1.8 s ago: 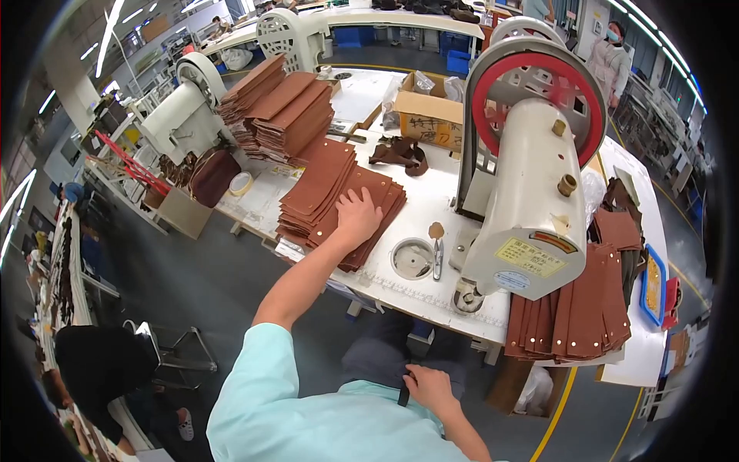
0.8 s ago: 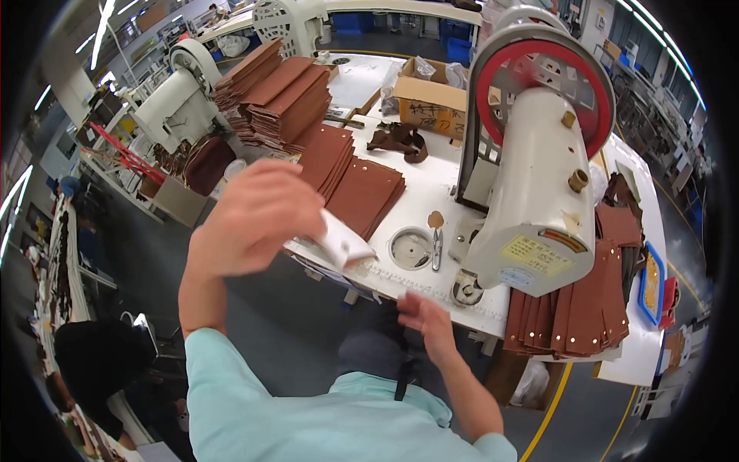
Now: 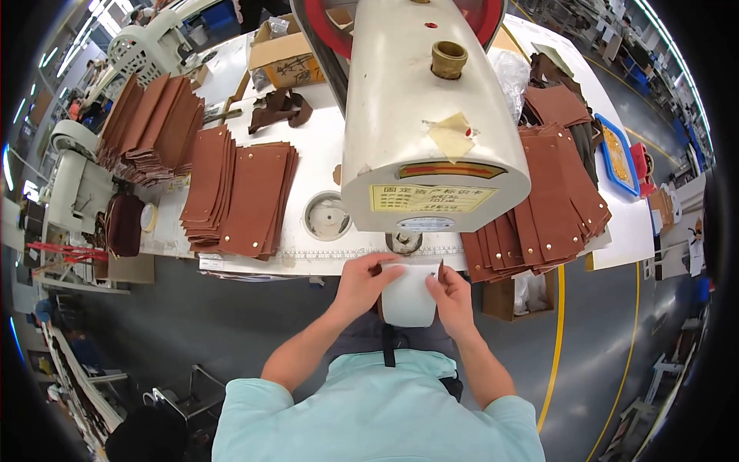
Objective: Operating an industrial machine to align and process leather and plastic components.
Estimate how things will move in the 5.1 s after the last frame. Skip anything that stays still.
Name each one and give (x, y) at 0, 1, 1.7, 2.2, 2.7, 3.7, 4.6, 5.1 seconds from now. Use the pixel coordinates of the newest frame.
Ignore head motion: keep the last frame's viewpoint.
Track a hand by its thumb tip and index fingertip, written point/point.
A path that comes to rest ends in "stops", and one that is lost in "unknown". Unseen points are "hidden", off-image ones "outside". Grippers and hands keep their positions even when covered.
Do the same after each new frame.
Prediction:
brown leather panel with white backing: (409, 293) (414, 266) (403, 262) (407, 269) (400, 285) (394, 269) (402, 269) (404, 272)
left hand: (400, 273)/(398, 258) (400, 240)/(397, 233) (380, 249)/(383, 228) (395, 239)/(400, 224) (366, 242)/(362, 213) (400, 240)/(399, 228) (397, 239)/(400, 223) (394, 239)/(396, 222)
right hand: (427, 278)/(424, 273) (446, 239)/(436, 239) (420, 240)/(417, 237) (414, 236)/(414, 218) (445, 297)/(445, 289) (419, 235)/(416, 217) (413, 232)/(414, 211) (426, 275)/(431, 266)

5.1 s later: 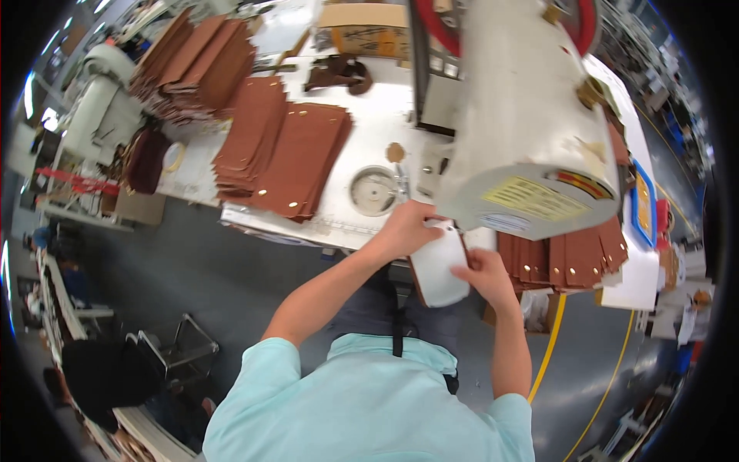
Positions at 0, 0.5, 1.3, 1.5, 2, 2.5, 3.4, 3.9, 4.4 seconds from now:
brown leather panel with white backing: (439, 263) (641, 257) (614, 226) stops
brown leather panel with white backing: (297, 159) (297, 151) (356, 278) (431, 292) (449, 267) (450, 268) (440, 265) (442, 267) (445, 275)
left hand: (436, 228)/(441, 213) (293, 213)/(287, 196) (359, 327)/(358, 317) (408, 277)/(400, 261) (439, 225)/(437, 221) (440, 228)/(441, 221) (428, 234)/(438, 219) (439, 230)/(445, 213) (432, 229)/(437, 214)
right hand: (455, 271)/(459, 263) (641, 263)/(651, 245) (354, 332)/(359, 289) (442, 284)/(438, 265) (482, 243)/(470, 241) (482, 243)/(472, 240) (451, 229)/(455, 213) (453, 234)/(458, 213) (460, 286)/(464, 270)

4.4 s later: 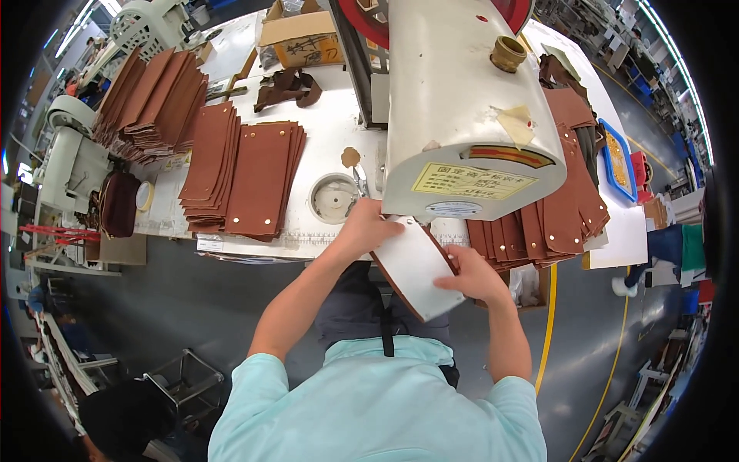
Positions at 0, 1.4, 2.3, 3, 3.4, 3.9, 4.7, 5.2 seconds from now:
brown leather panel with white backing: (417, 269) (397, 260) (406, 253) (451, 292) (638, 210) (581, 188) stops
brown leather panel with white backing: (259, 179) (259, 179) (259, 179) (259, 179) (272, 168) (321, 274) (429, 260) (430, 258)
left hand: (398, 226)/(401, 210) (405, 228)/(406, 215) (402, 225)/(405, 208) (342, 217)/(335, 197) (260, 216)/(255, 211) (238, 310)/(224, 291) (405, 230)/(404, 215) (407, 227)/(406, 214)
right hand: (437, 276)/(439, 260) (427, 223)/(425, 209) (422, 218)/(420, 204) (473, 290)/(474, 277) (640, 197)/(648, 168) (396, 303)/(406, 269) (448, 230)/(435, 230) (450, 228)/(437, 227)

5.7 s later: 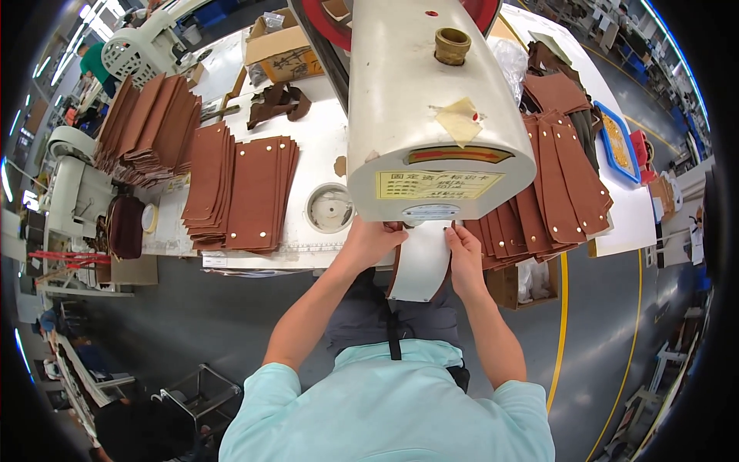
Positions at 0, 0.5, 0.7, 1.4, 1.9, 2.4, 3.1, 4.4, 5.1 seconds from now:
brown leather panel with white backing: (420, 261) (407, 260) (409, 260) (404, 270) (385, 269) (392, 266) (413, 258) (580, 175) (580, 175)
brown leather panel with white backing: (254, 193) (254, 193) (254, 193) (254, 193) (254, 193) (254, 193) (254, 193) (231, 192) (408, 290)
left hand: (403, 235)/(401, 218) (392, 241)/(397, 220) (399, 234)/(402, 212) (353, 250)/(350, 219) (390, 247)/(392, 229) (401, 234)/(397, 225) (398, 234)/(400, 211) (207, 227)/(208, 219) (394, 270)/(388, 243)
right hand: (448, 229)/(437, 228) (413, 224)/(409, 217) (414, 224)/(413, 208) (456, 275)/(454, 266) (409, 223)/(410, 207) (430, 253)/(431, 242) (417, 223)/(416, 203) (518, 211)/(525, 199) (423, 267)/(417, 253)

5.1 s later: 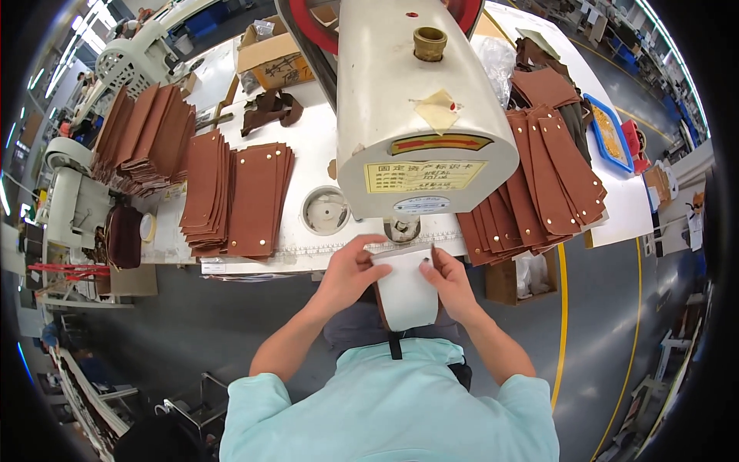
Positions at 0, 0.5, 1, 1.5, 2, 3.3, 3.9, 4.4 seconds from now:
brown leather panel with white backing: (406, 288) (416, 260) (418, 259) (420, 255) (410, 260) (394, 273) (391, 266) (395, 261)
left hand: (392, 268)/(385, 242) (397, 227)/(394, 215) (398, 228)/(395, 213) (394, 238)/(391, 222) (392, 236)/(392, 217) (332, 292)/(329, 281) (393, 239)/(392, 228) (394, 234)/(393, 218)
right hand: (420, 264)/(414, 251) (440, 219)/(428, 221) (442, 223)/(432, 222) (440, 226)/(433, 223) (408, 225)/(406, 204) (435, 249)/(435, 243) (409, 223)/(410, 202) (407, 221)/(411, 197)

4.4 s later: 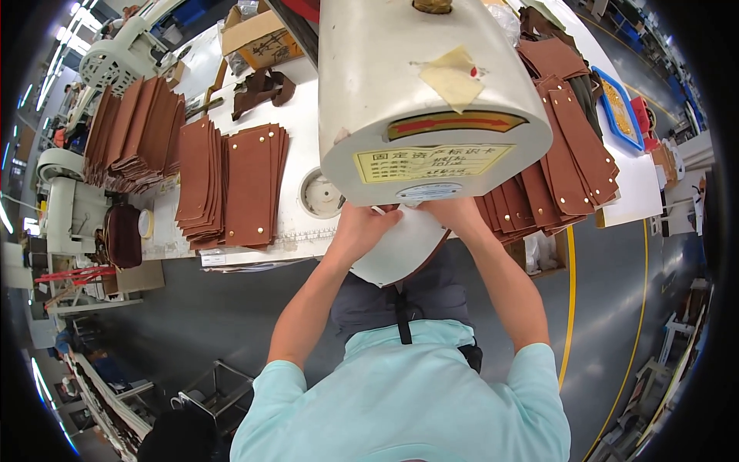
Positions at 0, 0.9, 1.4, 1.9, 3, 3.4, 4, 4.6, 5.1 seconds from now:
brown leather panel with white backing: (400, 246) (415, 233) (412, 236) (417, 266) (600, 125) (586, 142) stops
brown leather panel with white backing: (251, 185) (251, 185) (251, 185) (251, 185) (257, 179) (193, 228) (411, 272) (425, 245) (425, 244)
left hand: (398, 215)/(397, 197) (390, 224)/(387, 212) (397, 210)/(396, 189) (384, 245)/(385, 227) (264, 231)/(257, 222) (149, 283)/(135, 271) (383, 262)/(381, 251) (403, 208)/(402, 209) (402, 209)/(400, 192)
right hand: (412, 200)/(414, 174) (418, 203)/(416, 192) (422, 205)/(423, 188) (441, 272)/(443, 261) (605, 139)/(607, 116) (450, 251)/(453, 235) (425, 253)/(416, 247) (448, 203)/(437, 209) (449, 204)/(439, 207)

